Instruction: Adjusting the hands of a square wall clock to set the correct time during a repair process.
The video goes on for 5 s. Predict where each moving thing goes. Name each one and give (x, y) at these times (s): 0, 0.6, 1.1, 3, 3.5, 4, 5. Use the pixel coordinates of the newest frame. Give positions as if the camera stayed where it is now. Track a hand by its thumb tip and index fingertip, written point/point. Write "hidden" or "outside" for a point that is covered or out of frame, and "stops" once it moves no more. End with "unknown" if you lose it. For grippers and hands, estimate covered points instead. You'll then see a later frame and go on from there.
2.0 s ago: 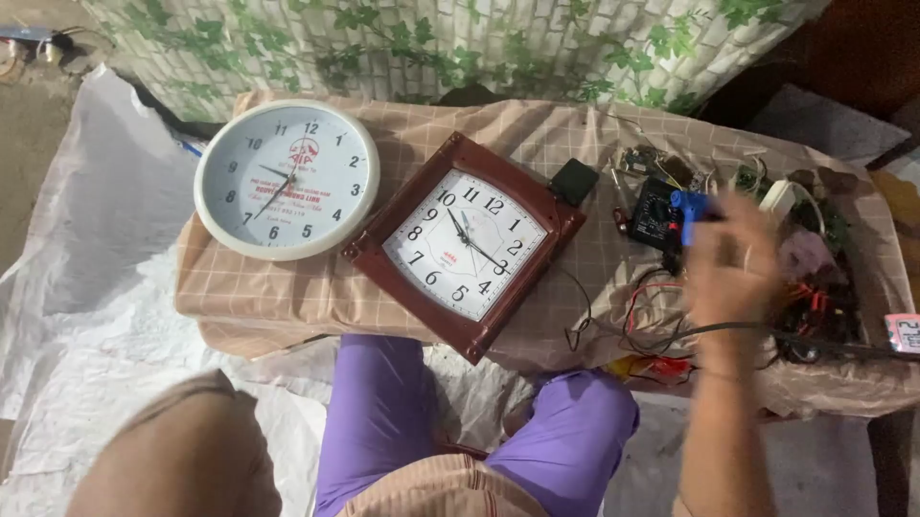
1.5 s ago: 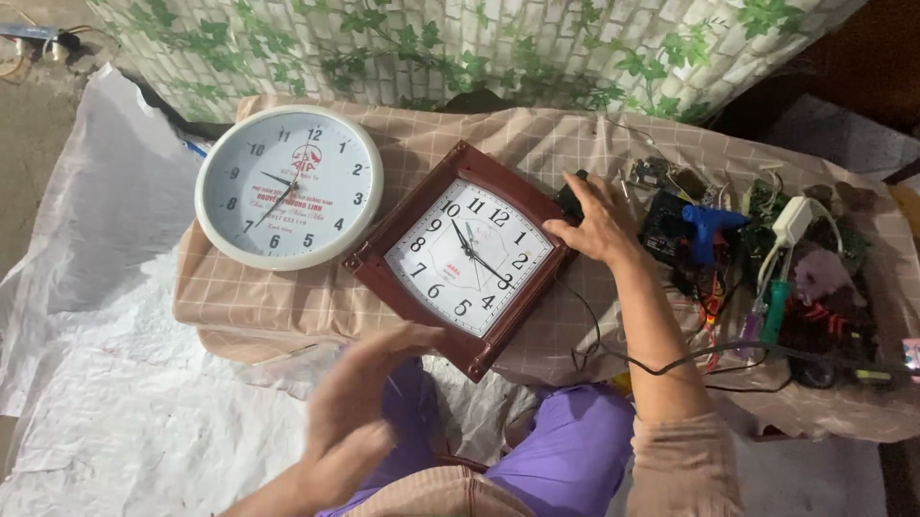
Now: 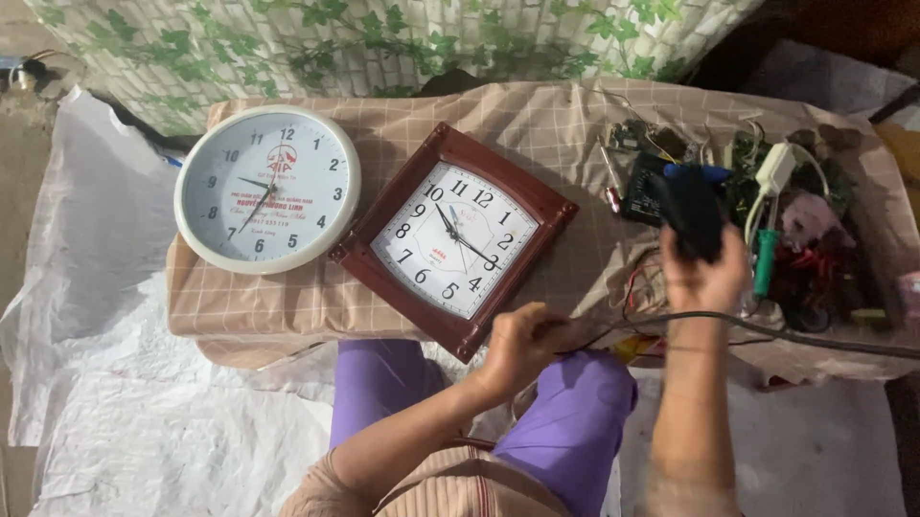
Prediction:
black box-shaped device with cord: (691, 213) (788, 441) (678, 437) hidden hidden hidden hidden
left hand: (577, 333)/(569, 327) (569, 331)/(562, 336) outside/(611, 513) outside outside outside (483, 496)/outside
right hand: (730, 226)/(710, 211) (790, 462)/(792, 439) (658, 445)/(667, 441) unknown

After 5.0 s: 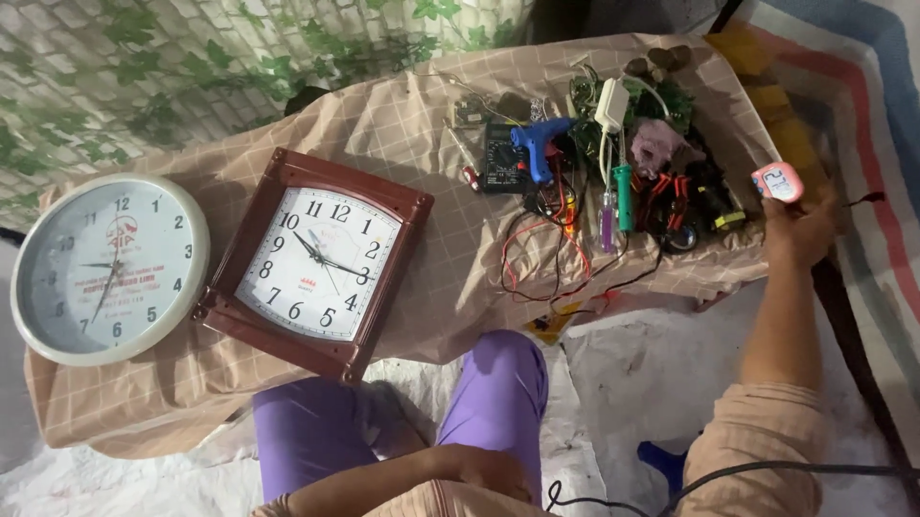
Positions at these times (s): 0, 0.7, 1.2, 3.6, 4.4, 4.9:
square brown-framed wall clock: (315, 263) (315, 263) (315, 263) (315, 263) (316, 281) (336, 272)
left hand: (446, 512)/outside outside (535, 516)/(544, 514) (534, 509)/(548, 503) (255, 343)/(216, 329) (267, 335)/(241, 327)
right hand: (767, 194)/(816, 174) (790, 208)/(815, 176) (629, 467)/(673, 439) outside/(560, 515) (382, 300)/(437, 268) (402, 294)/(442, 253)

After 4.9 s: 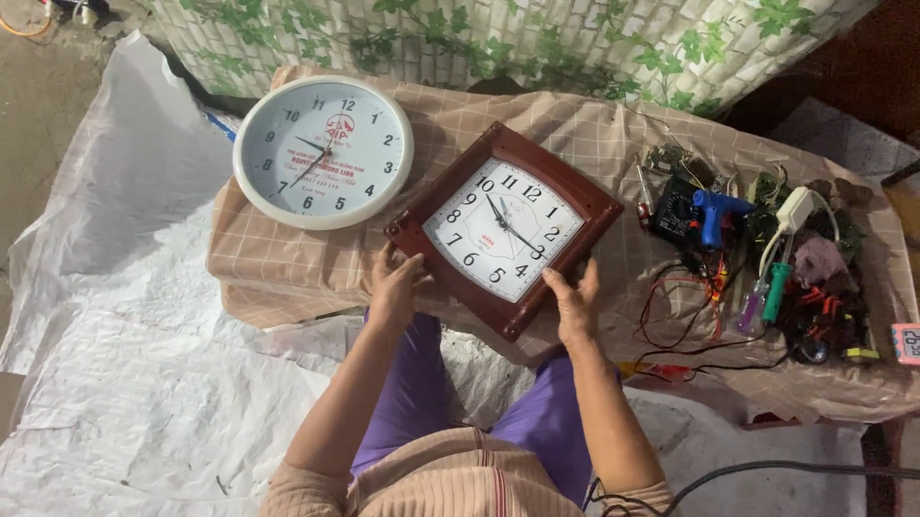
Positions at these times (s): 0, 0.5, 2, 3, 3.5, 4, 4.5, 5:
square brown-framed wall clock: (505, 230) (558, 218) stops
left hand: (420, 254)/(393, 238) (477, 273)/(456, 252) (473, 257)/(460, 234) (545, 225)/(551, 205) (509, 255)/(507, 231) (478, 248)/(475, 230) (522, 246)/(525, 224) (557, 210)/(555, 217)
right hand: (547, 274)/(588, 257) (610, 251)/(633, 221) (555, 207)/(557, 203) (563, 214)/(566, 210) stops

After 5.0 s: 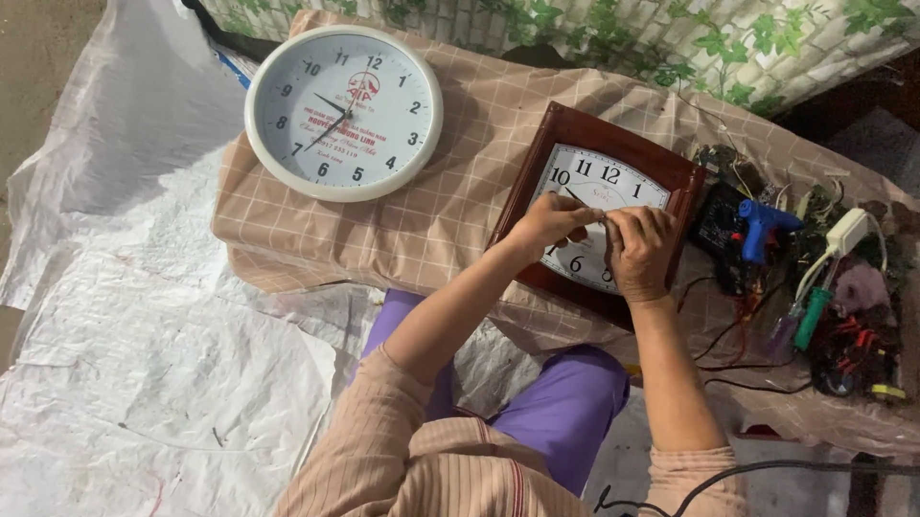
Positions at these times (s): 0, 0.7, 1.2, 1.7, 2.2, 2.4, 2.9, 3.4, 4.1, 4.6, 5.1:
left hand: (598, 211)/(593, 216) (591, 216)/(588, 225) (589, 221)/(592, 218) (528, 239)/(526, 205) (523, 247)/(516, 210) (524, 247)/(516, 210) (523, 245)/(516, 209) (523, 246)/(515, 209) (558, 242)/(581, 226) (574, 238)/(594, 212) (574, 240)/(589, 223)

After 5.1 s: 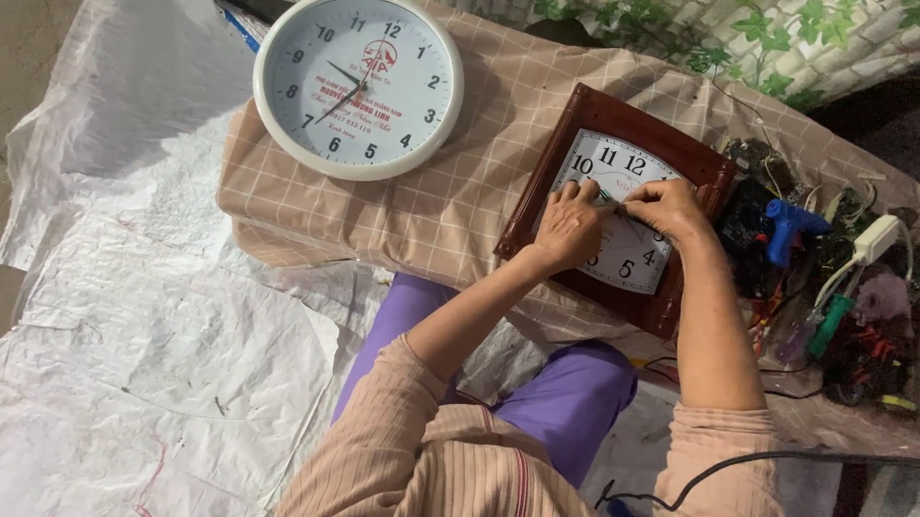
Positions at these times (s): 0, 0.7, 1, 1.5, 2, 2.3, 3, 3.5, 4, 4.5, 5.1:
left hand: (593, 231)/(610, 215) (596, 233)/(601, 225) (604, 223)/(611, 218) (607, 224)/(596, 220) (617, 218)/(605, 205) (613, 236)/(606, 222) (602, 229)/(619, 201) (603, 226)/(620, 208) (611, 214)/(625, 204) (610, 215)/(622, 207) (544, 218)/(542, 178)

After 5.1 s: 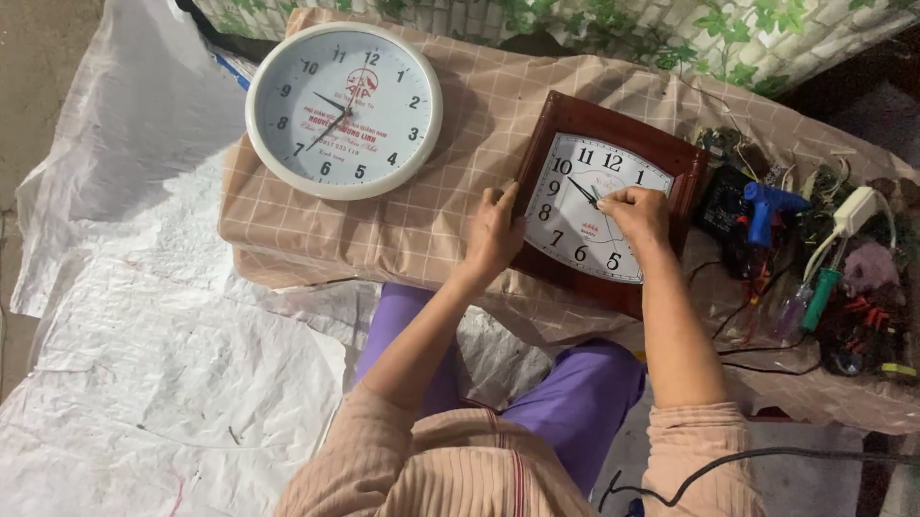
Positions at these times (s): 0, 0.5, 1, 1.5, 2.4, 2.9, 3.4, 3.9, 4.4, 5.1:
left hand: (522, 223)/(516, 185) (565, 230)/(588, 210) (574, 226)/(594, 212) (573, 232)/(582, 222) (558, 247)/(565, 232) (560, 247)/(565, 234) (562, 246)/(566, 235) (562, 245)/(568, 232) (562, 245)/(570, 225) (571, 247)/(568, 232)

